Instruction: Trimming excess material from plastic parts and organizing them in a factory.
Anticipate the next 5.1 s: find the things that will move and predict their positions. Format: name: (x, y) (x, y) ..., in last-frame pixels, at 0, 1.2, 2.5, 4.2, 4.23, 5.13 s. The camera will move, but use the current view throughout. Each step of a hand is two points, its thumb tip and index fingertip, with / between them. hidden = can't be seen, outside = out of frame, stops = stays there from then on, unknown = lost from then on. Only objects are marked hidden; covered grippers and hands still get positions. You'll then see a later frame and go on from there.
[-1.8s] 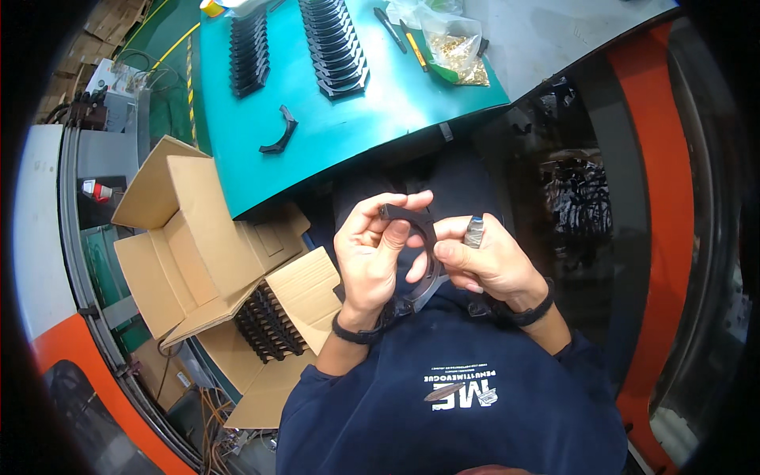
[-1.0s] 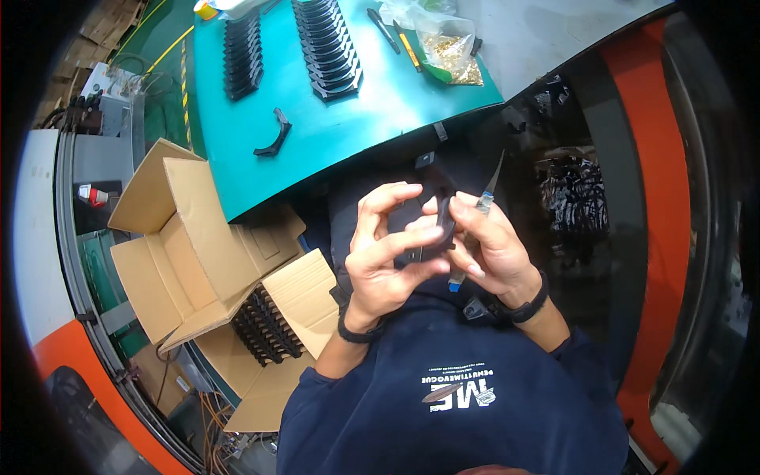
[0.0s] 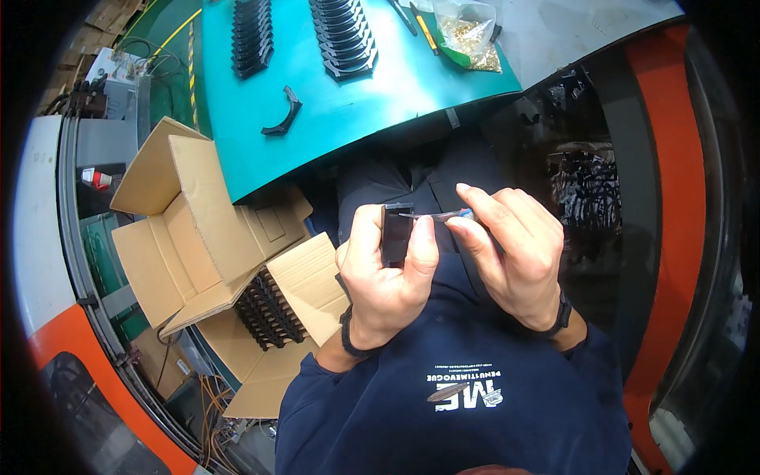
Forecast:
black curved plastic clamp: (397, 233) (374, 228) (419, 209) (354, 74) stops
metal trimming knife: (454, 215) (476, 201) (514, 215) (427, 91) (422, 84) (461, 102)
orange sliding machine door with window: (701, 237) (701, 237) (701, 237) (701, 237) (701, 237) (708, 282)
left hand: (427, 219)/(407, 221) (398, 211)/(391, 229) (375, 241)/(380, 179) (300, 124)/(287, 116) (300, 124)/(287, 115) (661, 324)/(671, 329)
right hand: (452, 224)/(468, 191) (474, 210)/(487, 183) (451, 235)/(463, 196) (422, 103)/(430, 81) (420, 96)/(428, 74) (638, 462)/(633, 452)

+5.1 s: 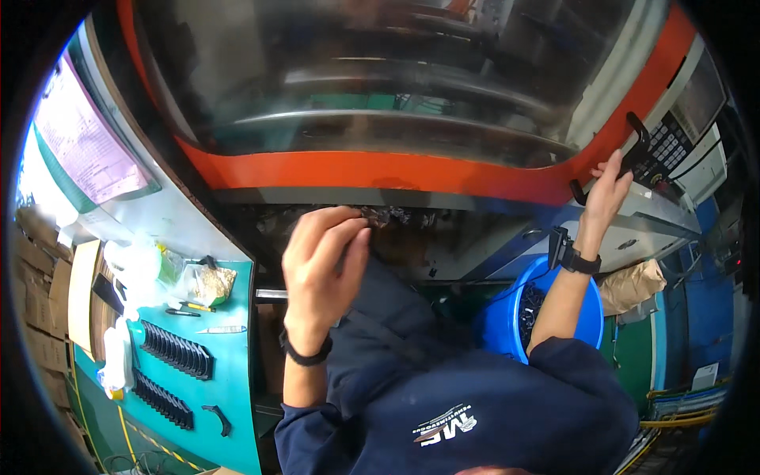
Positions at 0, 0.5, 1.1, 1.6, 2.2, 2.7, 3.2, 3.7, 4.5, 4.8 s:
orange sliding machine door with window: (392, 113) (406, 125) (186, 22) hidden hidden hidden hidden hidden hidden hidden
pair of black plastic clamps: hidden hidden hidden hidden hidden hidden outside outside (324, 62) (320, 84)
black plastic runner scrap: hidden hidden hidden outside (581, 271) hidden hidden hidden hidden hidden
left hand: (359, 231)/(356, 222) (511, 155)/(498, 135) (236, 148)/(231, 155) (233, 214)/(217, 212) (344, 124)/(339, 131) (324, 101)/(320, 107) (320, 115)/(314, 117) (330, 87)/(329, 85) (357, 83)/(364, 95) (352, 105)/(360, 116)
right hand: (618, 151)/(610, 158) (516, 169)/(525, 124) outside outside (607, 260)/(599, 267) outside outside outside outside outside

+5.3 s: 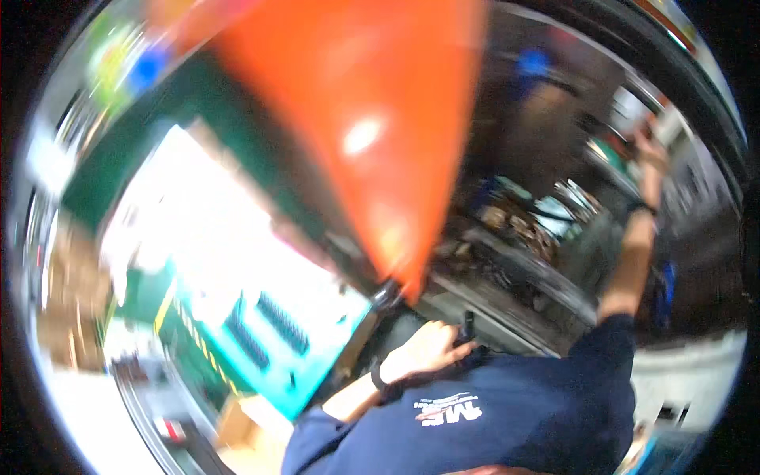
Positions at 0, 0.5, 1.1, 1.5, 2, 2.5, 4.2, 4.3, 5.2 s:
pair of black plastic clamps: (468, 332) (329, 356) (282, 373) (287, 371) (284, 374) (284, 374) hidden hidden hidden
black curved plastic clamp: (519, 232) (367, 333) (342, 342) (339, 347) hidden hidden hidden hidden hidden
black curved plastic clamp: (517, 237) (370, 337) (343, 353) (339, 355) hidden hidden hidden hidden hidden
small brass inserts: hidden hidden hidden hidden hidden (341, 293) (548, 351) (551, 353) (558, 353)
left hand: (472, 343)/(458, 341) (347, 362)/(339, 362) (290, 378)/(286, 376) (302, 371)/(289, 373) (327, 314)/(327, 309) (349, 302)/(350, 300) (675, 172)/(674, 173) (676, 168)/(674, 169) (671, 152)/(671, 149)
right hand: (631, 126)/(637, 122) (366, 341)/(369, 340) (339, 345)/(345, 349) (335, 343)/(346, 347) (375, 327)/(376, 331) (410, 328)/(408, 331) (565, 345)/(551, 337) (566, 345)/(553, 338) (571, 346)/(560, 339)

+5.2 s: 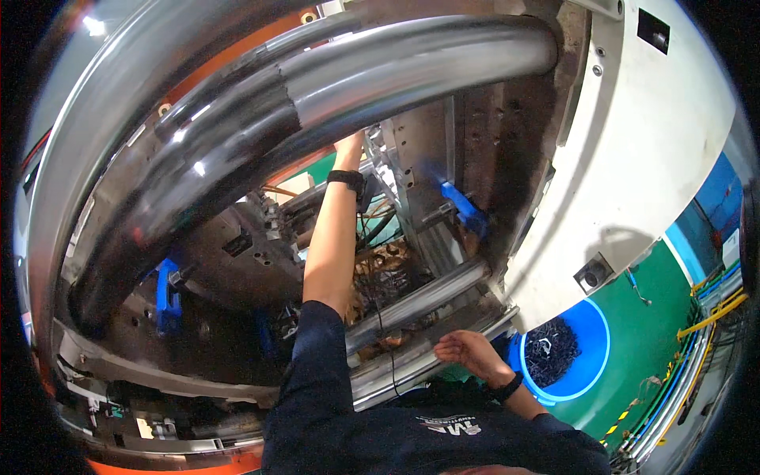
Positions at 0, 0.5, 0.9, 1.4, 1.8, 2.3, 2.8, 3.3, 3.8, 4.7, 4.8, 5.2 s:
small brass inserts: (452, 349) (458, 345) (457, 343) (455, 293) (450, 283) (459, 299) (461, 309) (455, 313) (450, 270) (460, 298) (458, 303) (464, 304)
left hand: (355, 109)/(353, 106) (360, 110)/(357, 106) (365, 105)/(370, 112) (438, 248)/(439, 240) (444, 289)/(447, 283) (371, 143)/(374, 141) (369, 110)/(370, 111) (367, 118)/(374, 117) (442, 280)/(447, 271) (369, 141)/(369, 142) stops
right hand: (455, 334)/(442, 341) (460, 329)/(447, 336) (460, 328)/(448, 335) (468, 266)/(444, 270) (462, 257)/(435, 261) (470, 273)/(450, 279) (474, 286)/(454, 293) (466, 290)/(448, 298) (466, 243)/(438, 248) (472, 275)/(455, 273) (470, 279)/(453, 279) (478, 279)/(460, 282)

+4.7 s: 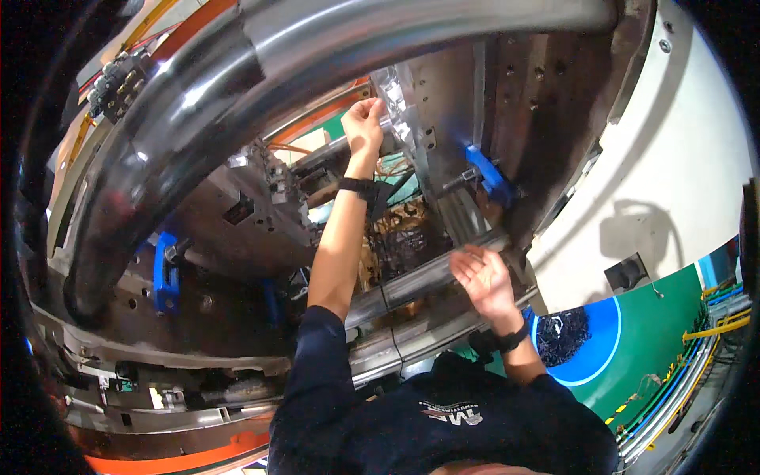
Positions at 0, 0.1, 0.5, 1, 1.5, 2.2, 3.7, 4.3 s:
small brass inserts: (473, 274) (471, 279) (477, 280) (473, 282) (469, 275) (460, 253) (387, 107) hidden
left hand: (379, 99)/(379, 101) (373, 99)/(374, 101) (377, 95)/(376, 97) (377, 96)/(381, 101) (387, 115)/(385, 116) (457, 257)/(453, 249) (389, 104)/(388, 106) (383, 132)/(391, 148)
right hand: (487, 250)/(469, 247) (485, 254)/(467, 253) (494, 255)/(474, 256) (488, 257)/(470, 260) (489, 251)/(465, 251) (481, 228)/(450, 219) (503, 251)/(477, 252) (482, 265)/(458, 267)

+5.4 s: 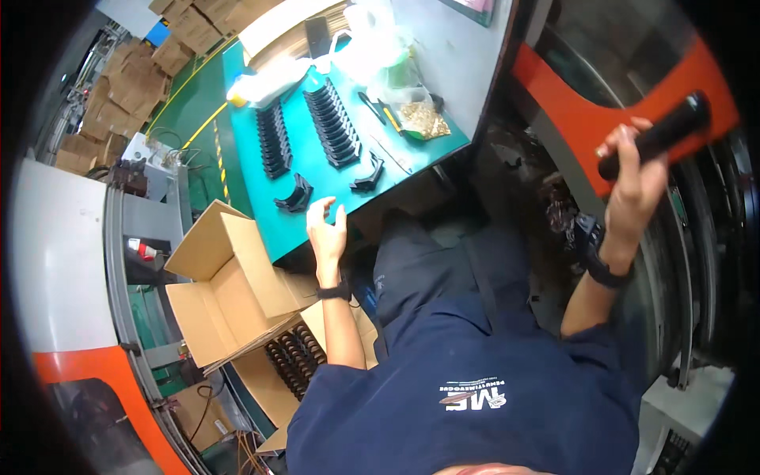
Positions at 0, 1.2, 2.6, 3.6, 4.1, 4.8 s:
metal trimming knife: (393, 156) (393, 156) (458, 186) (463, 191) (468, 218) (454, 232)
orange sliding machine door with window: (617, 83) (674, 186) stops
black curved plastic clamp: (368, 175) (371, 172) (410, 213) (408, 233) (404, 228) (397, 238)
left hand: (342, 206)/(333, 200) (379, 172)/(373, 166) (412, 238)/(384, 195) (406, 252)/(374, 216) (395, 243)/(376, 218) (399, 239)/(383, 212)
right hand: (625, 131)/(631, 120) (674, 443)/(674, 445) (430, 217)/(425, 195) (452, 199)/(433, 208) (439, 245)/(428, 220) (424, 261)/(418, 237)

